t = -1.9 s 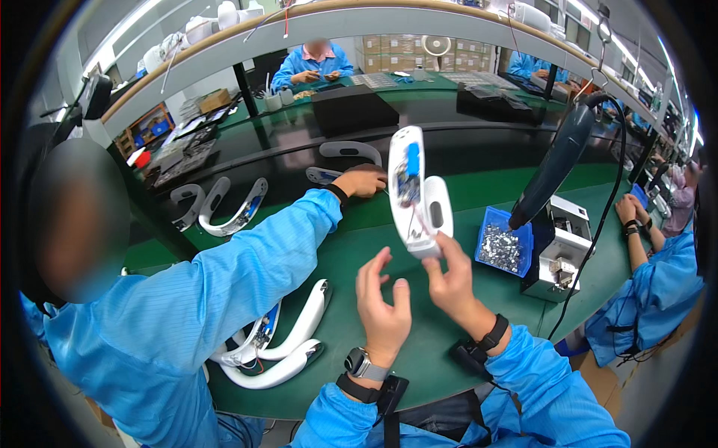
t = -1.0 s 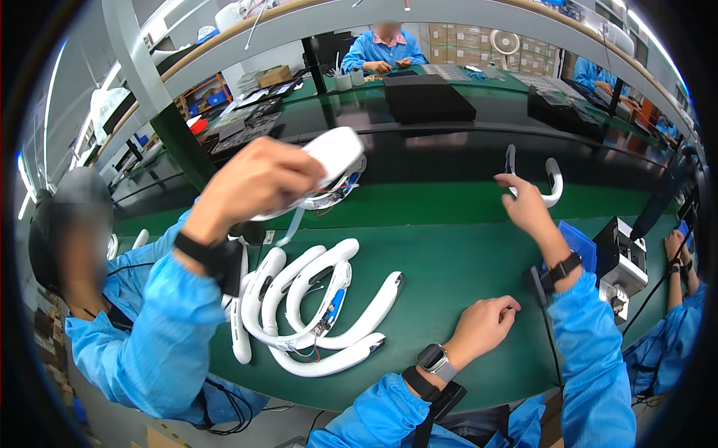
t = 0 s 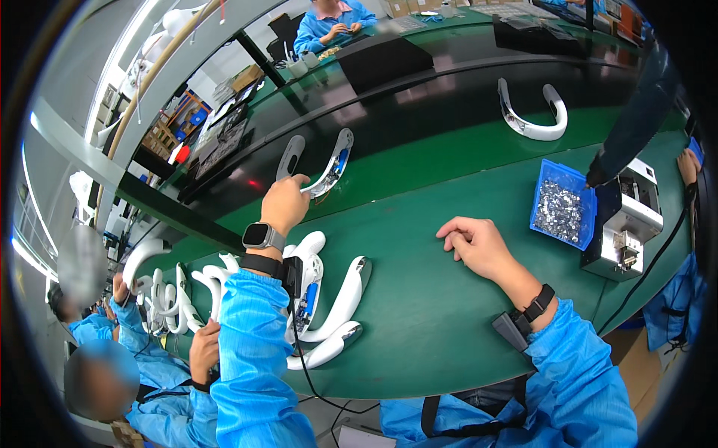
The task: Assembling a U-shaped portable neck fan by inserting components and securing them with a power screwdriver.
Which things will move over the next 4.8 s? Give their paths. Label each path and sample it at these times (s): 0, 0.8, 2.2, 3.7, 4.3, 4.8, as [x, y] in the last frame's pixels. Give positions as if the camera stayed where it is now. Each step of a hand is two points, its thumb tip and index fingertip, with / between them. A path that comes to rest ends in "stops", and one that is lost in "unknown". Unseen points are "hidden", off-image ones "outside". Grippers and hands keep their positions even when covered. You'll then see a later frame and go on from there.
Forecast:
white U-shaped neck fan: [320, 181] [352, 166] [544, 170] stops
white U-shaped neck fan: [305, 289] [305, 289] [305, 289] [441, 242] [460, 234] [489, 235]
left hand: [303, 192]/[305, 181] [327, 184]/[330, 177] [263, 352]/[273, 326] [450, 254]/[427, 265] [488, 254]/[504, 260] [504, 276]/[522, 264]
right hand: [455, 238]/[443, 239] [452, 237]/[442, 239] [454, 232]/[446, 235] [475, 348]/[513, 289] [556, 212]/[554, 210] [562, 208]/[564, 208]

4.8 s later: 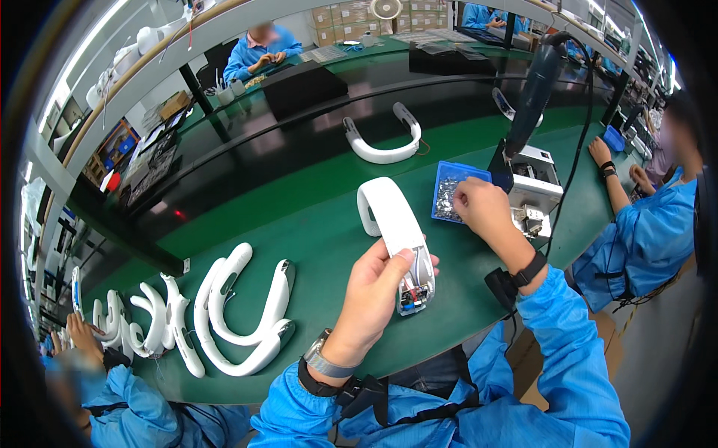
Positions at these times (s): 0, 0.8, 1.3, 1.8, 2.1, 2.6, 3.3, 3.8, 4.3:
white U-shaped neck fan: [397, 233] [391, 235] [386, 237] [384, 233] [384, 233] [380, 235] [362, 227] [375, 225] [380, 228]
dark electric screwdriver: [535, 95] [535, 95] [535, 95] [535, 95] [535, 95] [535, 95] [586, 170] [583, 196] [581, 191]
small metal clip: hidden [454, 197] [449, 248] [413, 253] [413, 257] [409, 255] hidden hidden hidden
left hand: [403, 245]/[420, 239] [417, 267]/[420, 240] [417, 275]/[419, 244] [401, 257]/[413, 244] [396, 253]/[411, 243] [398, 250]/[415, 244] [404, 236]/[418, 239] [422, 233]/[435, 234] [422, 232]/[436, 235]
right hand: [461, 200]/[463, 200] [456, 200]/[459, 197] [452, 251]/[454, 243] [423, 254]/[428, 247] [428, 266]/[429, 249] [454, 239]/[455, 212] [564, 155]/[568, 144] [558, 187]/[567, 173] [562, 178]/[568, 164]

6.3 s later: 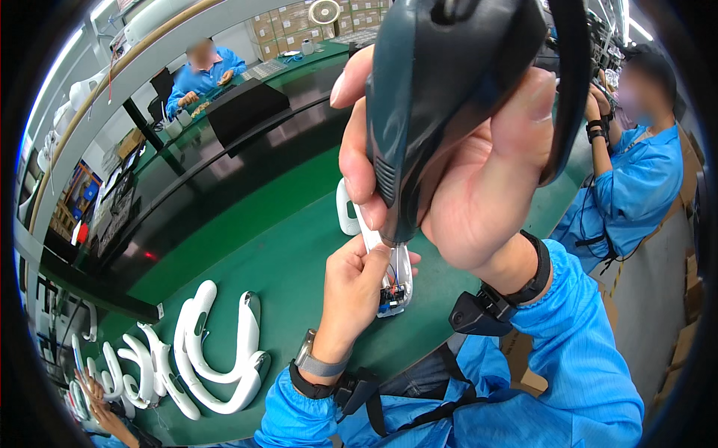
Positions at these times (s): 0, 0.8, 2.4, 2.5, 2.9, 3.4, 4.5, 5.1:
white U-shaped neck fan: [370, 241] [373, 251] [364, 243] [362, 243] [364, 244] [374, 254] [388, 244] [399, 235]
dark electric screwdriver: [438, 101] [362, 177] [323, 153] [320, 151] [314, 151] [342, 168] [534, 115] [543, 166]
small metal clip: hidden [373, 230] [351, 228] [349, 228] [353, 229] hidden hidden hidden
left hand: [381, 243]/[398, 245] [357, 223]/[388, 224] [330, 217]/[373, 224] [329, 217]/[373, 225] [332, 218]/[372, 225] [358, 232]/[388, 232] [385, 247]/[407, 250] [425, 271]/[414, 265]
right hand: [453, 48]/[347, 85] [432, 146]/[370, 172] [329, 2]/[274, 60] outside/[271, 53] outside/[279, 70] [373, 19]/[314, 113] [592, 66]/[482, 49] [585, 172]/[520, 139]

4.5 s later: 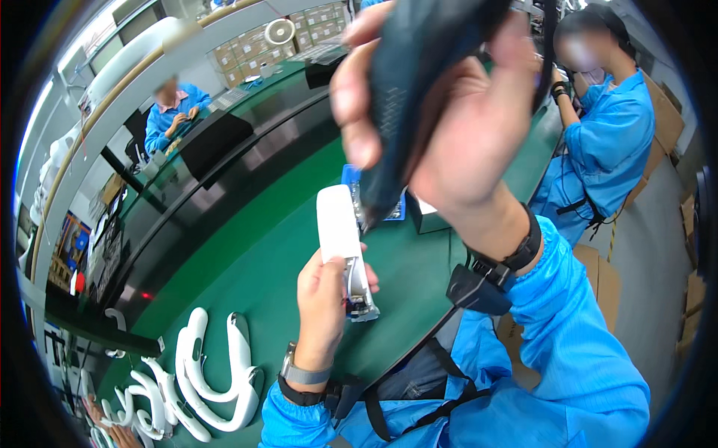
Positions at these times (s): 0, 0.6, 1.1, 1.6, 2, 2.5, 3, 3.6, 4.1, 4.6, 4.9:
white U-shaped neck fan: [342, 244] [352, 234] [338, 233] [349, 234] [347, 231] [345, 246] [324, 252] [269, 326] [232, 308] [262, 276] [263, 281]
dark electric screwdriver: [417, 90] [487, 141] [471, 137] [454, 83] [400, 109] [341, 110] [407, 78] [371, 75] stops
left hand: [337, 247]/[364, 248] [380, 265]/[374, 261] [370, 261]/[370, 251] [383, 258]/[381, 245] [386, 258]/[383, 247] [384, 258]/[383, 250] [274, 265]/[338, 239] [182, 383]/[202, 334] [195, 312]/[189, 307] [235, 296]/[232, 289] [232, 295]/[227, 285]
right hand: [483, 20]/[347, 47] [533, 137]/[463, 120] [510, 113]/[449, 118] [585, 13]/outside [547, 48]/[329, 58] [453, 19]/[256, 126] [441, 56]/[394, 16] [298, 346]/[277, 305] [255, 335]/[244, 304] [270, 305]/[263, 284] [269, 306]/[263, 283]

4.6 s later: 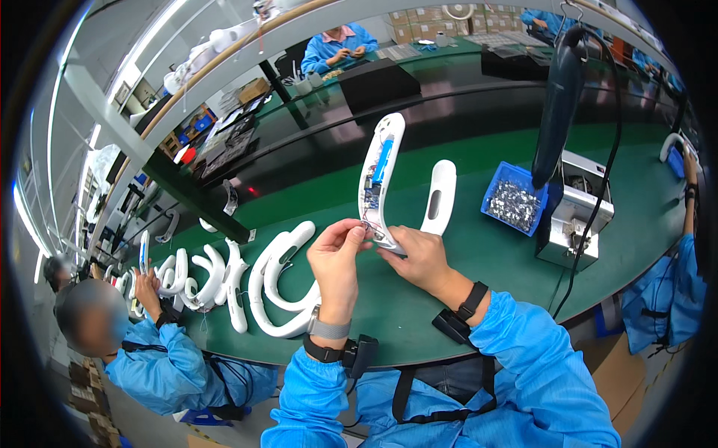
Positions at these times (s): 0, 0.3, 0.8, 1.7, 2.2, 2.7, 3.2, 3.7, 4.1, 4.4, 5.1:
white U-shaped neck fan: [393, 224] [392, 229] [394, 234] [388, 239] [384, 239] [390, 230] stops
left hand: [360, 229]/[360, 222] [360, 227]/[362, 217] [369, 223]/[363, 219] [367, 223]/[373, 215] [367, 223]/[375, 218] [374, 245]/[359, 214] [380, 252]/[369, 214] [386, 265]/[378, 221] [383, 262]/[376, 219] [387, 260]/[373, 218] [372, 224]/[382, 206]
right hand: [383, 252]/[389, 231] [383, 252]/[391, 230] [382, 258]/[390, 237] [374, 273]/[386, 251] [376, 274]/[386, 250] [379, 261]/[392, 236] [379, 261]/[391, 238] [378, 261]/[391, 239] [376, 266]/[388, 241] [378, 268]/[388, 243] [383, 274]/[388, 250]

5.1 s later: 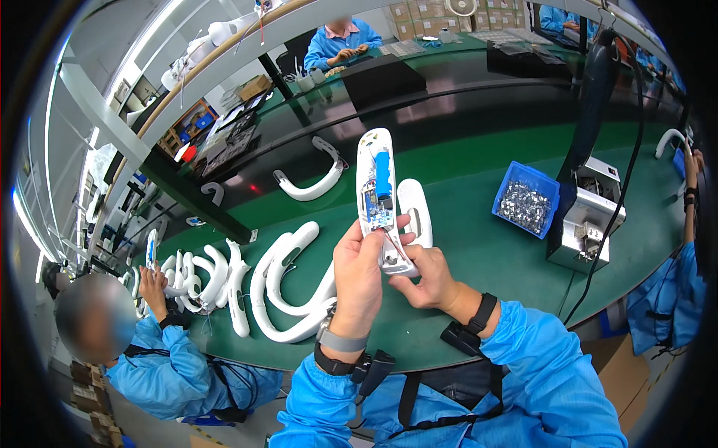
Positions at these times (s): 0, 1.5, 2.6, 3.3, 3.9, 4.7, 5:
white U-shaped neck fan: [392, 233] [511, 136] [511, 136] [511, 136] [511, 136] [511, 136] hidden
left hand: [380, 229]/[389, 208] [452, 256]/[461, 256] [449, 265]/[458, 265] [455, 264]/[464, 264] stops
right hand: [391, 279]/[396, 254] [514, 217]/[505, 215] [487, 199]/[482, 195] [523, 210]/[524, 208] [520, 217]/[521, 213] [539, 197]/[536, 189] [538, 194]/[536, 189]

